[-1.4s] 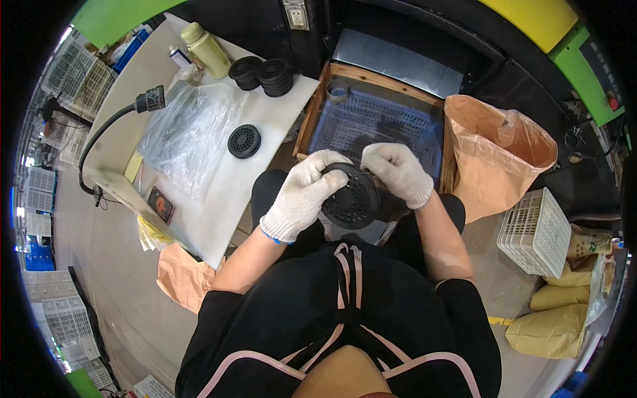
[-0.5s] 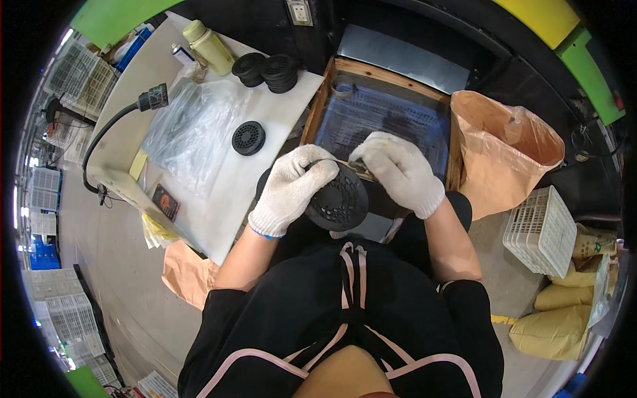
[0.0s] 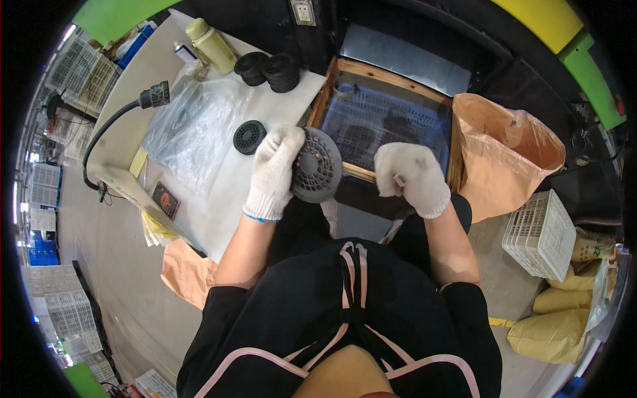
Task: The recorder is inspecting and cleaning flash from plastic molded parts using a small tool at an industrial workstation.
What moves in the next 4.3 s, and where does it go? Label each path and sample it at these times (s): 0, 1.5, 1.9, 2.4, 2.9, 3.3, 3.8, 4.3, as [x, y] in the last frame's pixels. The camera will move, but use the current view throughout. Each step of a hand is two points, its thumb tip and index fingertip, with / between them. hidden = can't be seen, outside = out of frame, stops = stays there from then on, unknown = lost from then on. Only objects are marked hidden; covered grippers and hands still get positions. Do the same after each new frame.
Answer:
black perforated plastic disc: [315, 165] [341, 157] [342, 161] [343, 161] [336, 166] [332, 157] [329, 157] [330, 186]
pink-handled trimming knife: [397, 183] [383, 136] [382, 141] [380, 143] [369, 152] [369, 155] [366, 158] [355, 175]
left hand: [305, 139]/[311, 142] [322, 123]/[335, 132] [323, 136]/[328, 138] [326, 144]/[331, 148] [324, 153]/[331, 154] [305, 143]/[315, 143] [297, 141]/[316, 146] [325, 153]/[325, 160]
right hand: [376, 167]/[375, 177] [357, 142]/[362, 134] [362, 137]/[355, 147] [358, 137]/[353, 148] [351, 146]/[354, 153] [356, 132]/[347, 148] [353, 135]/[346, 146] [344, 149]/[332, 168]

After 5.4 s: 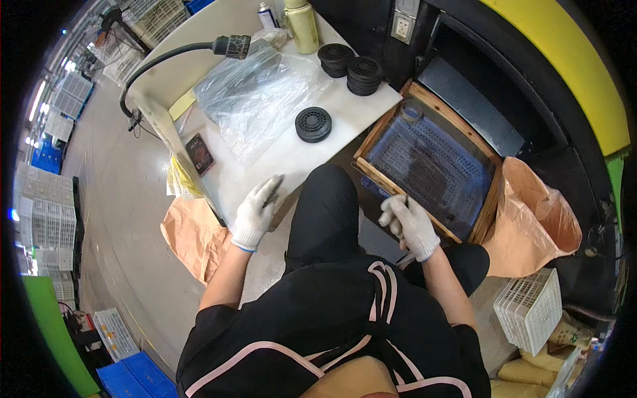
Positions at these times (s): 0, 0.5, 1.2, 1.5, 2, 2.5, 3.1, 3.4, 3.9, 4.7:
black perforated plastic disc: [272, 193] [396, 201] [404, 219] [399, 212] [400, 216] [405, 212] [409, 205] [435, 172] [423, 173] [382, 130]
pink-handled trimming knife: [405, 217] [427, 198] [431, 196] [426, 190] [432, 192] [438, 190] [400, 244] [438, 214] [451, 209] [425, 211]
left hand: [281, 207]/[286, 182] [387, 178]/[391, 173] [405, 169]/[408, 178] [401, 169]/[404, 176] [401, 170]/[406, 178] [414, 166]/[415, 175] [406, 148]/[412, 166] [401, 166]/[417, 153] [398, 167]/[408, 156] [365, 121]/[373, 113]
right hand: [399, 198]/[389, 207] [416, 188]/[411, 187] [420, 189]/[402, 198] [418, 180]/[407, 192] [413, 186]/[400, 193] [427, 182]/[405, 190] [428, 187]/[417, 179] [471, 168]/[447, 168] [460, 171]/[446, 167] [429, 177]/[414, 175]

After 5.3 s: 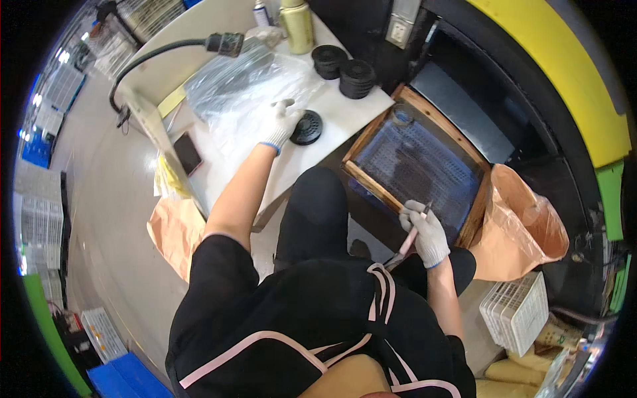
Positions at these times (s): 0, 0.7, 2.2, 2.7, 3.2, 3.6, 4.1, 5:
black perforated plastic disc: hidden hidden hidden hidden hidden [410, 192] [424, 189] [410, 228]
pink-handled trimming knife: [415, 229] hidden hidden hidden hidden hidden [442, 182] [438, 209]
left hand: [302, 112]/[291, 103] [361, 177]/[358, 170] [361, 176]/[357, 171] [361, 177]/[357, 172] [360, 176]/[355, 172] [361, 174]/[357, 170] [397, 189]/[413, 163] [417, 197]/[419, 197]
right hand: [413, 210]/[410, 201] [409, 218]/[414, 211] [411, 218]/[414, 212] [408, 218]/[412, 211] [428, 203]/[433, 206] [409, 194]/[412, 189] [433, 182]/[425, 187] [443, 208]/[438, 205]

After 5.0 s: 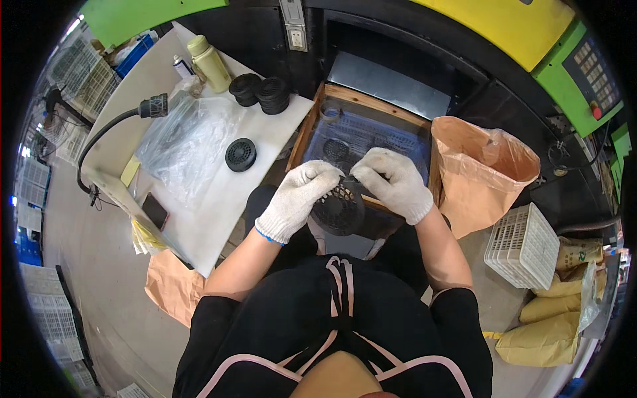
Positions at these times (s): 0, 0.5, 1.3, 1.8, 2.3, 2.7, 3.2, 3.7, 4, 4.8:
black perforated plastic disc: [338, 207] [305, 170] [334, 203] [323, 185] [332, 172] [324, 177] [327, 172] [319, 190] [299, 166] [239, 153]
pink-handled trimming knife: [356, 178] [385, 192] [364, 173] [356, 171] [367, 172] [357, 177] [359, 175] [328, 227] [349, 205] hidden
left hand: [332, 176]/[337, 175] [295, 143]/[300, 143] [326, 163]/[331, 168] [306, 156]/[311, 162] [307, 153]/[317, 156] [303, 161]/[313, 167] [296, 157]/[308, 158] [292, 158]/[306, 168] [286, 151]/[288, 153] [312, 188]/[312, 183]
right hand: [359, 175]/[357, 175] [374, 180]/[372, 189] [347, 175]/[338, 186] [338, 161]/[332, 174] [353, 154]/[346, 165] [345, 160]/[336, 171] [347, 155]/[338, 165] [339, 161]/[315, 172] [340, 173]/[332, 184] [334, 159]/[344, 142]

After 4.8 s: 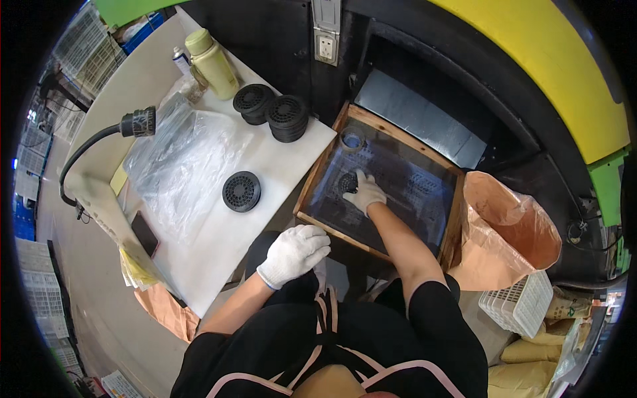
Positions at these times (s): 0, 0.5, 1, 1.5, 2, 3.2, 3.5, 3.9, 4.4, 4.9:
black perforated plastic disc: [349, 184] [350, 196] [359, 217] [348, 219] [347, 255] [337, 286] [341, 318] [350, 345] [340, 305] [354, 352]
pink-handled trimming knife: hidden hidden hidden hidden [388, 239] [397, 265] [384, 269] [400, 288] [387, 285] [373, 281]
left hand: [325, 247]/[325, 240] [323, 238]/[323, 232] [321, 234]/[321, 229] [327, 217]/[327, 211] [321, 219]/[336, 225] [317, 259]/[325, 242] [327, 274]/[330, 268] [342, 293]/[343, 285] [310, 241]/[316, 238] [332, 268]/[336, 264]
right hand: [349, 194]/[361, 174] [344, 208]/[351, 198] [356, 231]/[368, 203] [366, 205]/[367, 208] [368, 244]/[363, 237] [395, 252]/[378, 250] [392, 263]/[385, 257] [373, 283]/[372, 276] [412, 253]/[395, 267] [378, 273]/[376, 271]

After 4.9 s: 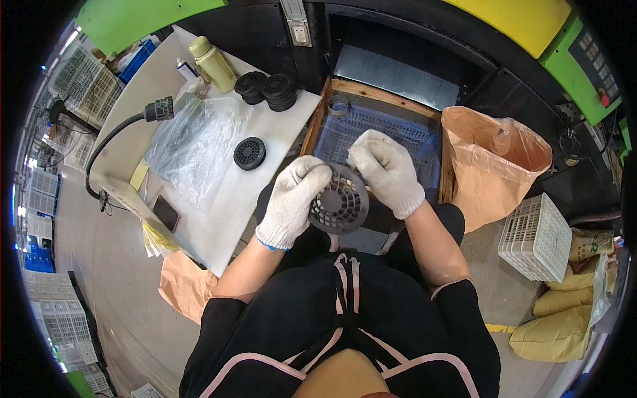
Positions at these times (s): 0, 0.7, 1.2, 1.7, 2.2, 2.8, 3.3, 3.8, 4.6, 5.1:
black perforated plastic disc: [337, 199] [317, 197] [318, 173] [313, 192] [285, 168] [242, 150] stops
pink-handled trimming knife: [355, 168] [349, 229] [374, 178] [367, 190] [355, 219] [358, 214] [378, 205] [340, 175] [349, 187] [352, 182]
left hand: [320, 165]/[324, 164] [312, 162]/[322, 166] [327, 181]/[333, 160] [318, 168]/[324, 162] [292, 154]/[295, 158] [266, 151]/[249, 133] [274, 152]/[258, 128] [345, 182]/[347, 179] [344, 182]/[347, 183] [327, 169]/[336, 169]
right hand: [354, 155]/[357, 163] [355, 157]/[335, 164] [372, 141]/[358, 150] [352, 150]/[343, 163] [351, 177]/[340, 190] [350, 207]/[344, 216] [370, 176]/[360, 183] [352, 187]/[350, 181] [352, 198]/[345, 194] [355, 190]/[355, 184]

